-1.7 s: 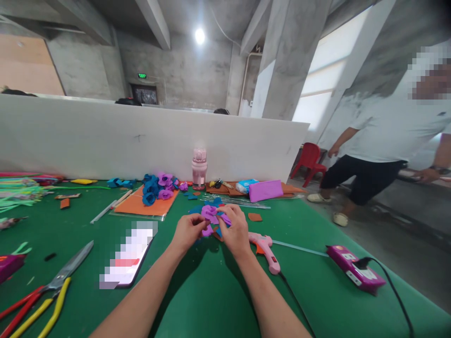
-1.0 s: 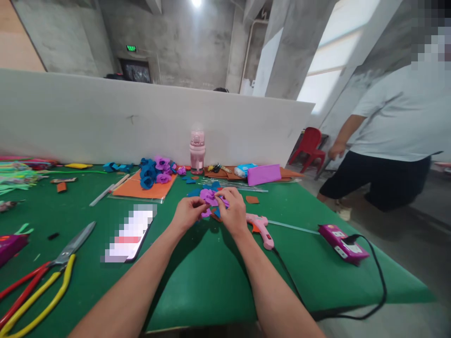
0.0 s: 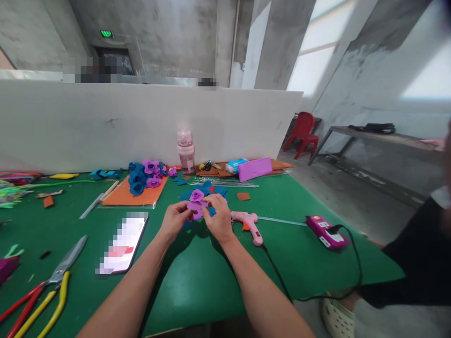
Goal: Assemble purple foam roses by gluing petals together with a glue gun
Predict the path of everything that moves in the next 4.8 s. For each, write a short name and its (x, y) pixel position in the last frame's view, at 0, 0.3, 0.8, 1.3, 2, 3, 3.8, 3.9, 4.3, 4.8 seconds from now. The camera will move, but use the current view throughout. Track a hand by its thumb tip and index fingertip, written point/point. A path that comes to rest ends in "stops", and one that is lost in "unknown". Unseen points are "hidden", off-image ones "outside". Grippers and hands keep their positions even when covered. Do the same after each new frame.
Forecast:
purple foam rose on stem: (197, 198) (198, 199) (191, 201) (193, 201) (190, 200) (180, 195) (193, 194) (191, 194) (194, 194) (193, 197)
left hand: (196, 211)/(197, 212) (197, 209)/(198, 211) (187, 205)/(189, 203) (188, 206)/(190, 205) (188, 206)/(188, 206) (187, 202)/(185, 201) (199, 210)/(197, 209) stops
right hand: (204, 207)/(201, 203) (207, 204)/(205, 203) (198, 213)/(195, 208) (193, 211)/(189, 213) (202, 202)/(192, 212) (206, 199)/(195, 210) (193, 216)/(193, 219) (197, 216)/(197, 216) (210, 196)/(206, 197) (198, 198)/(198, 194)

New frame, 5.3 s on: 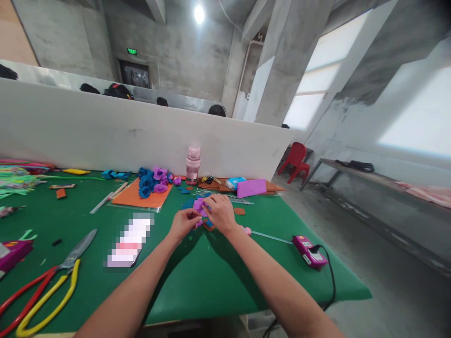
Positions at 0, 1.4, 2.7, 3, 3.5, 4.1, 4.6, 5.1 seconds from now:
purple foam rose on stem: (200, 206) (201, 206) (184, 194) (186, 191) (188, 190) (187, 191) (188, 194) (190, 195)
left hand: (203, 218)/(202, 219) (201, 217)/(200, 219) (186, 202)/(184, 201) (185, 201)/(184, 199) (188, 202)/(187, 203) (189, 204)/(186, 205) stops
right hand: (204, 205)/(204, 203) (207, 205)/(204, 205) (193, 246)/(189, 251) (193, 246)/(190, 252) (201, 220)/(203, 218) (202, 213)/(199, 211) stops

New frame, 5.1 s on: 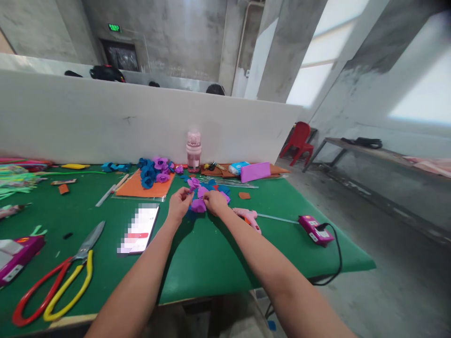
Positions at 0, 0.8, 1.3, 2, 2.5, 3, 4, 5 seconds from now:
purple foam rose on stem: (193, 183) (182, 180) (188, 179) (200, 209) stops
purple foam petal: (199, 206) (199, 202) (195, 207) (238, 292) (230, 329) (228, 331) (224, 329) (219, 325)
left hand: (195, 193)/(192, 195) (187, 189)/(186, 190) (188, 190)/(188, 190) (192, 231)/(190, 225) (220, 331)/(215, 332) (215, 332)/(208, 337) (211, 332)/(210, 333) (208, 330)/(206, 327)
right hand: (207, 200)/(204, 201) (206, 194)/(203, 197) (198, 206)/(198, 205) (227, 287)/(229, 281) (224, 335)/(220, 317) (231, 317)/(226, 324) (224, 325)/(220, 327) (223, 329)/(221, 308)

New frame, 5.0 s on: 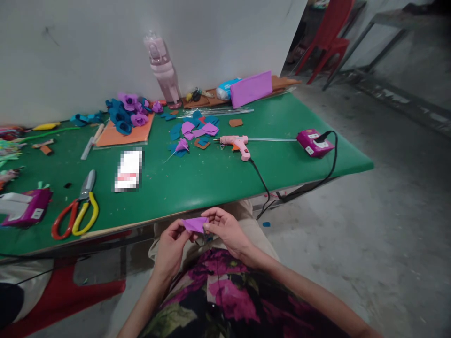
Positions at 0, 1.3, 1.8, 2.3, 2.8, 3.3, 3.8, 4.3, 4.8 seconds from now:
purple foam petal: (196, 224) (198, 228) (199, 233) (198, 209) (187, 164) (183, 166) (193, 161) stops
left hand: (194, 229)/(194, 228) (196, 229)/(195, 219) (191, 231)/(196, 229) (179, 215)/(180, 213) (181, 164)/(181, 163) (173, 162)/(174, 162) (187, 156)/(188, 158) stops
right hand: (203, 227)/(203, 216) (199, 230)/(199, 231) (200, 220)/(198, 227) (204, 199)/(203, 203) (193, 157)/(191, 158) (189, 160)/(188, 161) (194, 156)/(189, 156) (194, 156)/(190, 158) (191, 158)/(188, 158)

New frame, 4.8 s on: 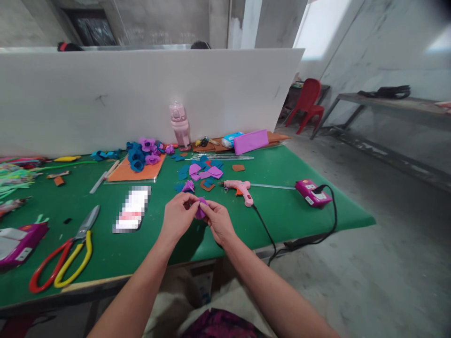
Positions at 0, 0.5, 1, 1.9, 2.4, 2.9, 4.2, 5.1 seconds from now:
purple foam petal: (201, 208) (200, 208) (201, 208) (201, 207) (201, 206) (200, 205) (202, 226) (207, 225)
scissors with red and yellow handles: (80, 236) (80, 236) (80, 236) (80, 236) (80, 236) (80, 236) (157, 247) (187, 245)
left hand: (198, 202)/(199, 202) (195, 203)/(196, 203) (196, 203)/(197, 203) (196, 203)/(198, 205) (197, 200)/(197, 204) (195, 197)/(195, 197) (151, 269)/(154, 262) (174, 269)/(177, 258)
right hand: (200, 204)/(197, 202) (200, 205)/(197, 203) (200, 204)/(197, 203) (201, 204)/(198, 203) (201, 203)/(198, 203) (202, 203)/(198, 204) (202, 223)/(203, 223) (207, 222)/(209, 223)

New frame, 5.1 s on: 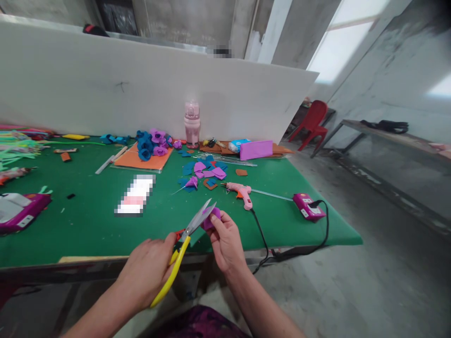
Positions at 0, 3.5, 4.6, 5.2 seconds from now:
purple foam petal: (211, 218) (217, 230) (216, 237) (216, 238)
scissors with red and yellow handles: (185, 236) hidden (181, 251) (182, 250)
right hand: (211, 214)/(212, 216) (216, 227)/(220, 230) (211, 234)/(217, 239) (212, 235)/(217, 239)

